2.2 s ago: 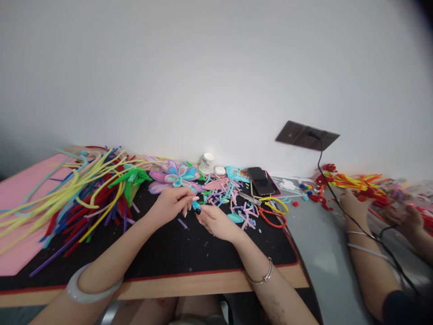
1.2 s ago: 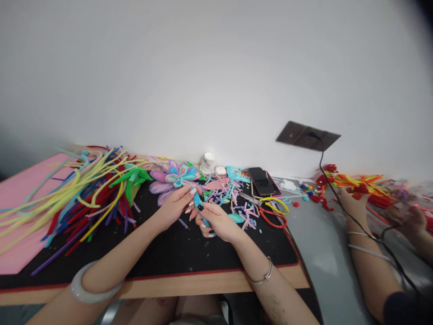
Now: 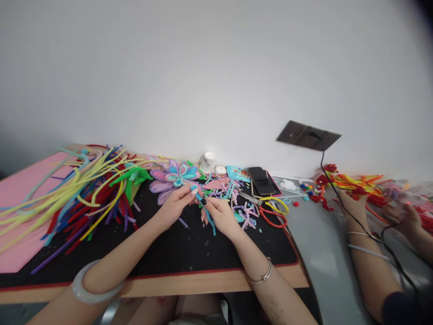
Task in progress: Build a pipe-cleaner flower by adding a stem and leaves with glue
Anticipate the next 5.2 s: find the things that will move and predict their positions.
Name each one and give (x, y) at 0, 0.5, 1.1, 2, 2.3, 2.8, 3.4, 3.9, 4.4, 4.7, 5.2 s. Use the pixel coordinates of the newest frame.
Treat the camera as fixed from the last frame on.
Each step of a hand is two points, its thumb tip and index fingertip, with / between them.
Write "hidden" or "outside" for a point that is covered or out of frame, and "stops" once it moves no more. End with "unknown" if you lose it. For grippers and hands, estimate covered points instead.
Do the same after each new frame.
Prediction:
twisted blue pipe-cleaner stem: (205, 207) (207, 203) (206, 199) (206, 196) (205, 198) (207, 203) (206, 201) (207, 201) (204, 206) (206, 203) (206, 197)
left hand: (198, 191)/(201, 197) (199, 191)/(197, 195) (204, 199)/(201, 202) (202, 192)/(198, 202) (202, 193)/(198, 201) (199, 193)/(194, 203) (201, 202)/(202, 210) (202, 198)/(200, 206) (197, 191)/(195, 199) stops
right hand: (203, 201)/(204, 216) (208, 200)/(202, 196) (210, 194)/(209, 210) (210, 200)/(204, 191) (207, 200)/(205, 205) (205, 212)/(206, 211) (210, 195)/(214, 205) (213, 196)/(215, 205) (204, 203)/(210, 215) (210, 207)/(208, 210) (213, 195)/(213, 210)

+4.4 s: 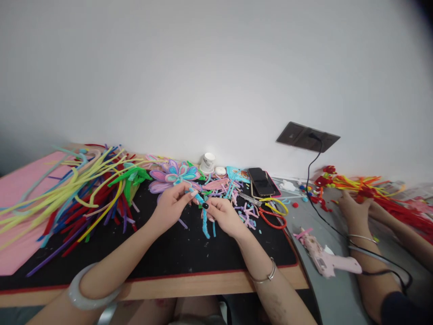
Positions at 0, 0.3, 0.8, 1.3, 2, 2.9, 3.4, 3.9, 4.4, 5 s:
twisted blue pipe-cleaner stem: (204, 207) (206, 205) (207, 198) (209, 199) (206, 199) (205, 202) (208, 197) (206, 197) (207, 195) (205, 199)
left hand: (197, 192)/(195, 200) (198, 190)/(194, 198) (198, 192)/(195, 200) (201, 200)/(200, 208) (198, 194)/(197, 202) (197, 188)/(193, 195) (198, 191)/(193, 195) (197, 190)/(190, 195) (199, 193)/(192, 200) (191, 200)/(193, 200)
right hand: (204, 204)/(210, 217) (210, 208)/(208, 211) (214, 196)/(213, 211) (214, 194)/(220, 197) (212, 197)/(209, 206) (215, 201)/(215, 221) (220, 200)/(212, 195) (214, 204)/(207, 197) (224, 195)/(218, 198) (216, 197)/(218, 206)

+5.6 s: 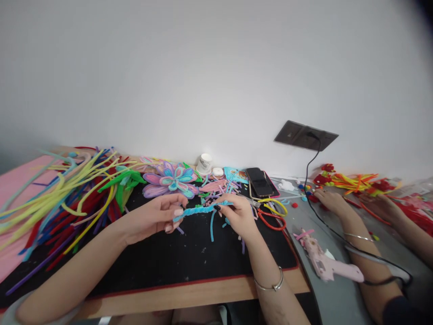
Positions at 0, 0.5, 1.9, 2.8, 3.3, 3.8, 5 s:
twisted blue pipe-cleaner stem: (196, 210) (196, 213) (197, 209) (195, 217) (195, 217) (187, 226) (190, 217)
left hand: (186, 213)/(186, 212) (175, 215)/(180, 221) (181, 214)/(191, 209) (207, 212)/(201, 225) (200, 215)/(195, 225) (201, 215)/(195, 226) (198, 212)/(191, 223)
right hand: (217, 205)/(214, 208) (211, 206)/(213, 216) (215, 205)/(217, 211) (207, 210)/(212, 218) (205, 207)/(215, 218) (201, 215)/(212, 225) (204, 207)/(211, 220)

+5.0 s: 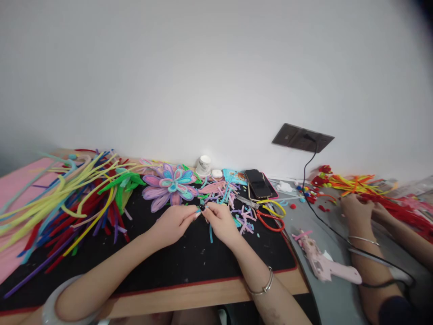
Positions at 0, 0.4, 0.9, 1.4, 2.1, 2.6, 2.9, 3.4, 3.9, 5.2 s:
twisted blue pipe-cleaner stem: (189, 218) (190, 217) (191, 218) (201, 197) (203, 203) (190, 205) (187, 215) (201, 189) (207, 185) (214, 184)
left hand: (197, 213)/(190, 224) (200, 212)/(197, 224) (197, 216)/(193, 226) (188, 193)/(187, 203) (190, 203)/(182, 217) (184, 191)/(190, 196) (181, 189)/(181, 204) (155, 174)/(154, 166) (154, 179)/(152, 175) (173, 196)/(167, 183)
right hand: (203, 209)/(210, 221) (204, 208)/(207, 221) (201, 209)/(209, 221) (222, 194)/(222, 205) (222, 194)/(227, 206) (203, 212)/(201, 215) (195, 222)/(196, 232) (208, 208)/(202, 215) (209, 202)/(205, 201) (215, 199)/(213, 197)

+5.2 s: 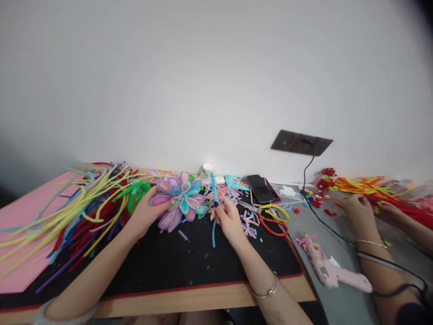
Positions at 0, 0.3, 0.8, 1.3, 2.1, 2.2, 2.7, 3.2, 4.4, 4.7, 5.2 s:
twisted blue pipe-cleaner stem: (214, 190) (221, 187) (202, 196) (207, 204) (203, 210) (203, 210) (206, 199) (204, 199) hidden hidden (191, 209)
pastel pipe-cleaner flower: (181, 196) (176, 195) (164, 177) (181, 182) (183, 185) (182, 185) (179, 184) (184, 188) (186, 197) (188, 197) (170, 182)
left hand: (177, 202)/(172, 190) (168, 197)/(165, 193) (157, 185)/(165, 181) (173, 188)/(182, 185) (175, 193)/(180, 186) (175, 193)/(177, 188) (173, 194)/(180, 185) (173, 193)/(177, 188) (176, 201)/(175, 183) (179, 200)/(177, 183) (156, 187)/(164, 182)
right hand: (215, 204)/(214, 202) (222, 200)/(221, 199) (214, 210)/(209, 209) (212, 215)/(212, 221) (209, 221)/(207, 222) (209, 221)/(207, 223) (218, 208)/(219, 204) (215, 207)/(208, 210) (212, 214)/(210, 206) (211, 213)/(212, 204) (203, 222)/(202, 219)

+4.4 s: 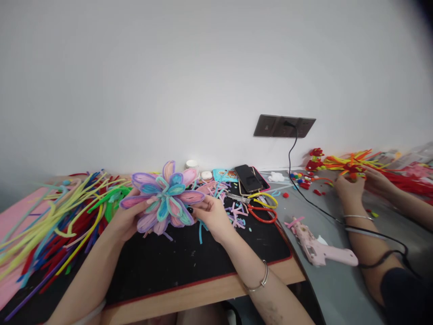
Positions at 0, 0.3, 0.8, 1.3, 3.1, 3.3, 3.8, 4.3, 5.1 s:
twisted blue pipe-cleaner stem: hidden hidden (173, 209) (182, 236) stops
pastel pipe-cleaner flower: (164, 197) (166, 197) (148, 184) (158, 193) (168, 198) stops
pink hot glue gun: (317, 248) (317, 248) (317, 248) (317, 248) (201, 211) (202, 209) (204, 206) stops
left hand: (153, 203)/(150, 184) (156, 202)/(153, 184) (134, 191)/(141, 185) (147, 198)/(153, 191) (158, 200)/(158, 197) stops
right hand: (190, 211)/(188, 203) (189, 210)/(192, 201) (187, 220)/(185, 217) (277, 193)/(275, 190) (196, 223)/(196, 224) (197, 222)/(196, 224) (197, 218)/(191, 209) stops

